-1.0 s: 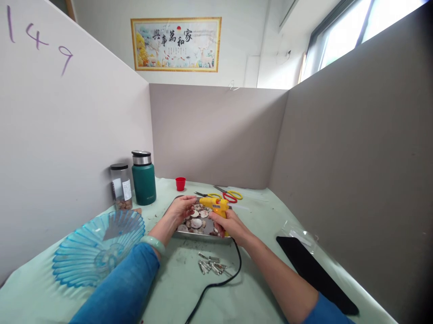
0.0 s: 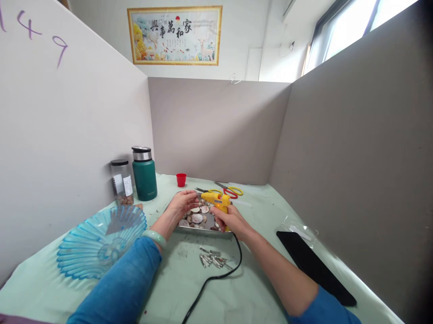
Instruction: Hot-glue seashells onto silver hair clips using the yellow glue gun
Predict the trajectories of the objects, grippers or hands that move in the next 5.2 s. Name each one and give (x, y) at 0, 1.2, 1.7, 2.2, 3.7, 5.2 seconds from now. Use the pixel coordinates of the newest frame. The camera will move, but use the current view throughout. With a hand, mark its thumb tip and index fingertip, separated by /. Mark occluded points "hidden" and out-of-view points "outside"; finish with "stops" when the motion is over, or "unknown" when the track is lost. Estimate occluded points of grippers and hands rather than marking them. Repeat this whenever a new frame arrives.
yellow glue gun: (220, 201) (221, 200) (220, 199) (226, 198) (228, 192) (223, 200)
silver hair clip: (197, 194) (198, 195) (198, 195) (204, 200) (209, 200) (212, 214)
small white seashell: hidden hidden hidden hidden (213, 205) (214, 221)
left hand: (198, 195)/(195, 193) (199, 196)/(195, 194) (201, 195)/(195, 194) (207, 204)/(204, 201) (210, 203)/(210, 200) (215, 218)/(213, 216)
right hand: (211, 207)/(217, 218) (211, 206)/(218, 220) (211, 207)/(219, 221) (221, 207)/(223, 205) (216, 205)/(219, 200) (217, 218)/(220, 215)

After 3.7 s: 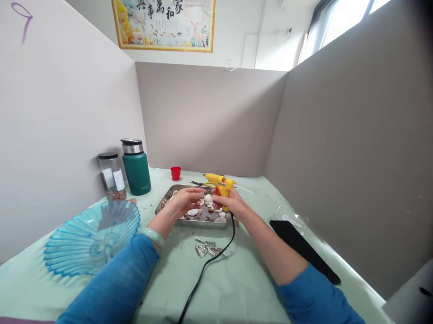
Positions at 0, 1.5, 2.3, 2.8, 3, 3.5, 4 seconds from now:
yellow glue gun: (223, 184) (218, 192) (219, 192) (221, 190) stops
silver hair clip: (204, 193) (207, 207) (208, 206) (211, 203) (212, 204) (211, 203) (210, 199)
small white seashell: (208, 198) (209, 213) (210, 213) (213, 206) (213, 206) (213, 203) (212, 200)
left hand: (205, 195)/(205, 192) (210, 210)/(208, 209) (212, 210)/(210, 209) (214, 204)/(212, 208) (215, 207)/(212, 208) (212, 205)/(210, 205) (212, 205)/(209, 199)
right hand: (211, 198)/(214, 192) (212, 211)/(215, 207) (212, 211)/(215, 207) (213, 207)/(213, 202) (213, 207)/(213, 202) (211, 205)/(213, 197) (212, 199)/(215, 194)

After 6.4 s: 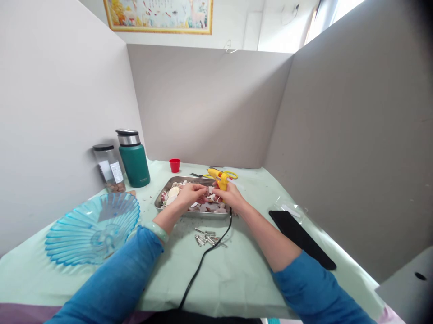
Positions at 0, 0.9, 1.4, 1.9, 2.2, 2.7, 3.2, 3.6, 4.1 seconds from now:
left hand: (211, 190)/(210, 192) (215, 195)/(212, 191) (213, 192)/(208, 193) (213, 193)/(209, 193) (212, 193)/(209, 194) (213, 192)/(211, 191) (214, 195)/(210, 192) (213, 198)/(209, 192) (207, 201)/(207, 196)

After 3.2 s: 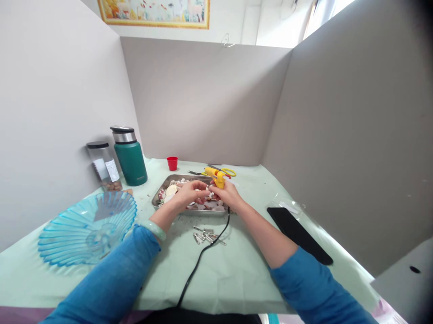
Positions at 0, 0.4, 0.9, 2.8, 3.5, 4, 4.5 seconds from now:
yellow glue gun: (218, 177) (220, 175) (225, 173) (246, 156) (226, 170) (215, 177) (217, 177)
left hand: (212, 193)/(208, 190) (212, 195)/(207, 190) (205, 199)/(205, 193) unknown
right hand: (210, 188)/(212, 183) (211, 188)/(213, 182) (216, 183)/(218, 179) (234, 163)/(234, 160) unknown

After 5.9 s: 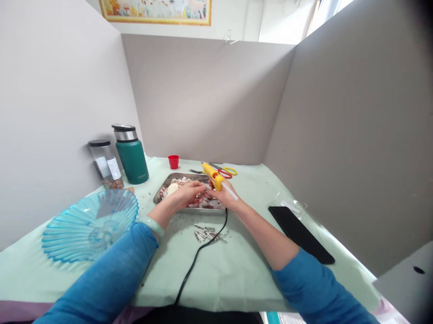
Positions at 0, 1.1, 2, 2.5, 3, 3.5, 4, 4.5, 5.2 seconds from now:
silver hair clip: (206, 188) (204, 186) (207, 187) (206, 185) (197, 177) (194, 175) stops
left hand: (210, 188)/(205, 191) (203, 186)/(203, 184) (209, 189)/(205, 188) (208, 187)/(205, 186) (198, 178)/(195, 178) (195, 176)/(192, 176) stops
right hand: (207, 192)/(209, 183) (206, 189)/(209, 186) (207, 188)/(209, 186) (208, 187)/(210, 185) (209, 183)/(208, 185) (208, 185)/(207, 188) stops

